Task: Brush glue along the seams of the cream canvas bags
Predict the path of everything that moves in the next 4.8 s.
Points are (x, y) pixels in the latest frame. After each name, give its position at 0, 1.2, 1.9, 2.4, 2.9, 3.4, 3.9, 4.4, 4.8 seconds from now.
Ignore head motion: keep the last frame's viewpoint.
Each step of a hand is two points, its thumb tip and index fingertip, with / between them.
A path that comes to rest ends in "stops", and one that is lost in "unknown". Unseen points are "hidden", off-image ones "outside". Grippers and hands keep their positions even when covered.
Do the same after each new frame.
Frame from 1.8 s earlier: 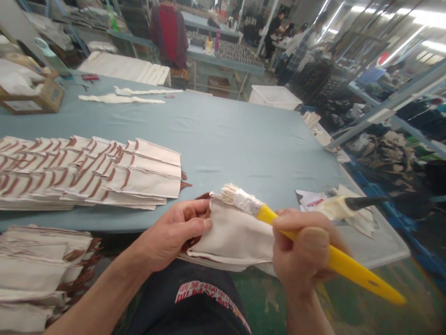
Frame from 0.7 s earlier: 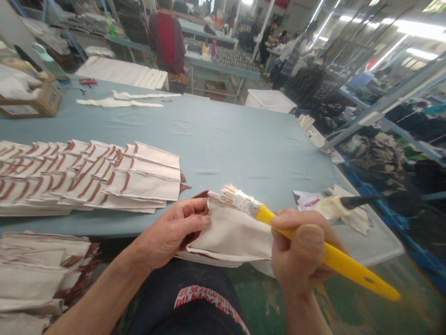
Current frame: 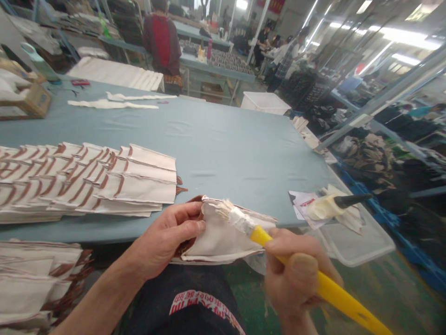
yellow-handled glue brush: (284, 255) (306, 244) (295, 241) (296, 234) (281, 242) (275, 236) (279, 222) (273, 222) (273, 239)
cream canvas bag with brown lining: (222, 234) (201, 209) (204, 213) (203, 215) (203, 212) (206, 209) (216, 215) (227, 233) (228, 244)
left hand: (213, 227)/(220, 221) (200, 227)/(209, 242) (200, 227)/(208, 244) (202, 232)/(214, 243) (203, 229)/(213, 240) (206, 225)/(215, 236) (211, 213)/(215, 212) (222, 232)/(222, 220) (223, 225)/(222, 220)
right hand: (290, 249)/(261, 249) (314, 226)/(283, 243) (305, 223)/(275, 242) (298, 210)/(279, 228) (274, 216)/(260, 240) (265, 217)/(252, 241) (291, 205)/(269, 224) (270, 215)/(256, 221) (265, 251)/(250, 241)

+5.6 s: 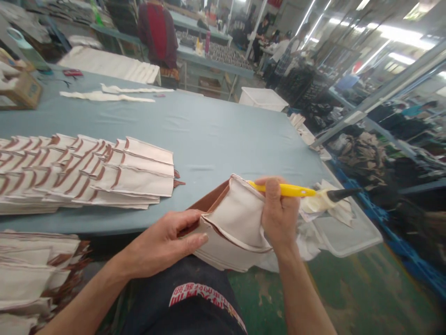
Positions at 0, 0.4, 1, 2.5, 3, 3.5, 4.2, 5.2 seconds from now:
yellow-handled glue brush: (273, 189) (285, 197) (302, 246) (269, 233) (267, 234) (263, 218) (250, 199) (272, 206)
cream canvas bag with brown lining: (230, 223) (229, 228) (209, 223) (209, 216) (208, 216) (205, 217) (224, 245) (213, 234)
left hand: (210, 235)/(214, 239) (208, 239)/(223, 248) (209, 234)/(216, 248) (204, 228)/(219, 237) (202, 227)/(216, 230) (204, 220)/(216, 223) (211, 231)/(222, 246) (220, 220)/(219, 224)
right hand: (272, 177)/(254, 186) (287, 186)/(268, 192) (297, 228)/(272, 246) (277, 212)/(261, 239) (266, 217)/(249, 242) (267, 198)/(257, 217) (252, 170)/(246, 196) (279, 191)/(263, 208)

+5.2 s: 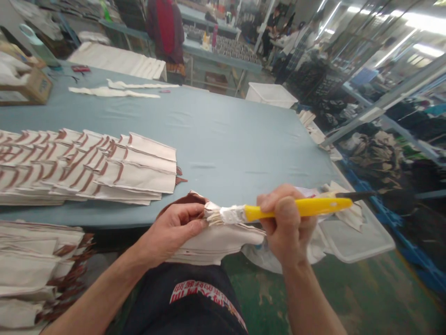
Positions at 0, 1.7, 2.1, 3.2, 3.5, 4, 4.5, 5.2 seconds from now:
yellow-handled glue brush: (273, 210) (255, 207) (252, 202) (297, 197) (284, 211) (249, 202) (256, 202) (256, 200)
cream canvas bag with brown lining: (209, 236) (219, 239) (218, 230) (221, 240) (212, 229) (220, 249) (223, 245) (226, 241)
left hand: (216, 223)/(217, 226) (218, 225)/(222, 218) (219, 219)/(222, 217) (212, 224)/(209, 240) (207, 227)/(208, 241) (208, 231)/(216, 248) (211, 230)/(214, 248) (212, 223)/(210, 241)
right hand: (282, 195)/(264, 212) (247, 204)/(238, 207) (246, 201)/(240, 197) (302, 185)/(282, 193) (290, 200)/(271, 214) (238, 195)/(231, 216) (248, 199)/(238, 217) (253, 195)/(238, 205)

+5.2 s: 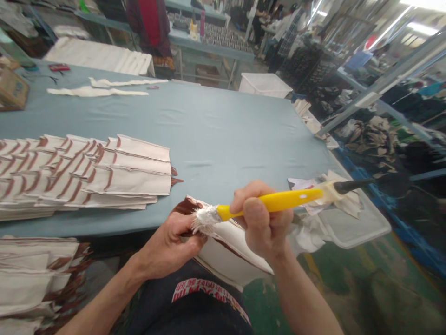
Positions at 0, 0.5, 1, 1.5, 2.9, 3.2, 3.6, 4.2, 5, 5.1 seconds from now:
yellow-handled glue brush: (251, 207) (289, 242) (260, 260) (250, 254) (281, 235) (262, 218) (251, 212) (257, 200) (268, 199) (287, 211)
cream canvas bag with brown lining: (223, 248) (217, 240) (224, 257) (221, 254) (220, 245) (222, 239) (222, 236) (222, 233) (227, 242) (222, 248)
left hand: (207, 230)/(206, 249) (207, 219)/(217, 223) (220, 231)/(224, 228) (220, 226)/(223, 225) (215, 215)/(217, 218) (216, 211)/(219, 214) (216, 212)/(219, 212) (214, 208)/(227, 210) (214, 242)/(207, 262) (210, 239)/(207, 257)
right hand: (247, 203)/(232, 212) (284, 249)/(254, 244) (244, 267)/(235, 254) (244, 272)/(235, 257) (267, 235)/(254, 236) (250, 216)/(241, 220) (247, 215)/(237, 218) (255, 195)/(246, 194) (268, 192)/(258, 194) (285, 203)/(271, 203)

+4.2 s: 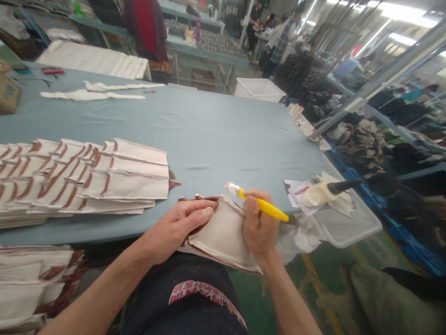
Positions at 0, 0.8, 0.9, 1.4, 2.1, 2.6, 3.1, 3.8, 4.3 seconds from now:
yellow-handled glue brush: (256, 202) (266, 201) (285, 211) (260, 285) (282, 233) (255, 215) (251, 218) (284, 261) hidden
cream canvas bag with brown lining: (223, 234) (227, 244) (223, 249) (210, 239) (218, 242) (224, 257) (226, 266) (222, 253) (228, 262)
left hand: (215, 210)/(227, 212) (215, 244)/(208, 265) (211, 242)/(208, 259) (212, 247)/(205, 267) (205, 245)/(220, 256) (204, 248)/(205, 269) (204, 248)/(203, 263) (218, 250)/(221, 256) (222, 245)/(222, 246)
right hand: (254, 196)/(245, 196) (266, 194)/(256, 196) (282, 204)/(269, 204) (248, 274)/(233, 278) (287, 214)/(271, 235) (261, 197)/(245, 219) (251, 201)/(236, 222) (283, 262)/(261, 265) unknown

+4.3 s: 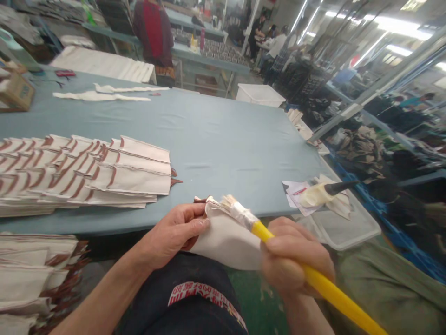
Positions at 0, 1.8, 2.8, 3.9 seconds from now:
yellow-handled glue brush: hidden (268, 222) (267, 227) (272, 194)
cream canvas bag with brown lining: (224, 240) (215, 210) (210, 221) (218, 206)
left hand: (219, 223)/(219, 230) (215, 214)/(223, 223) (206, 227)/(214, 242) (208, 216)/(221, 225)

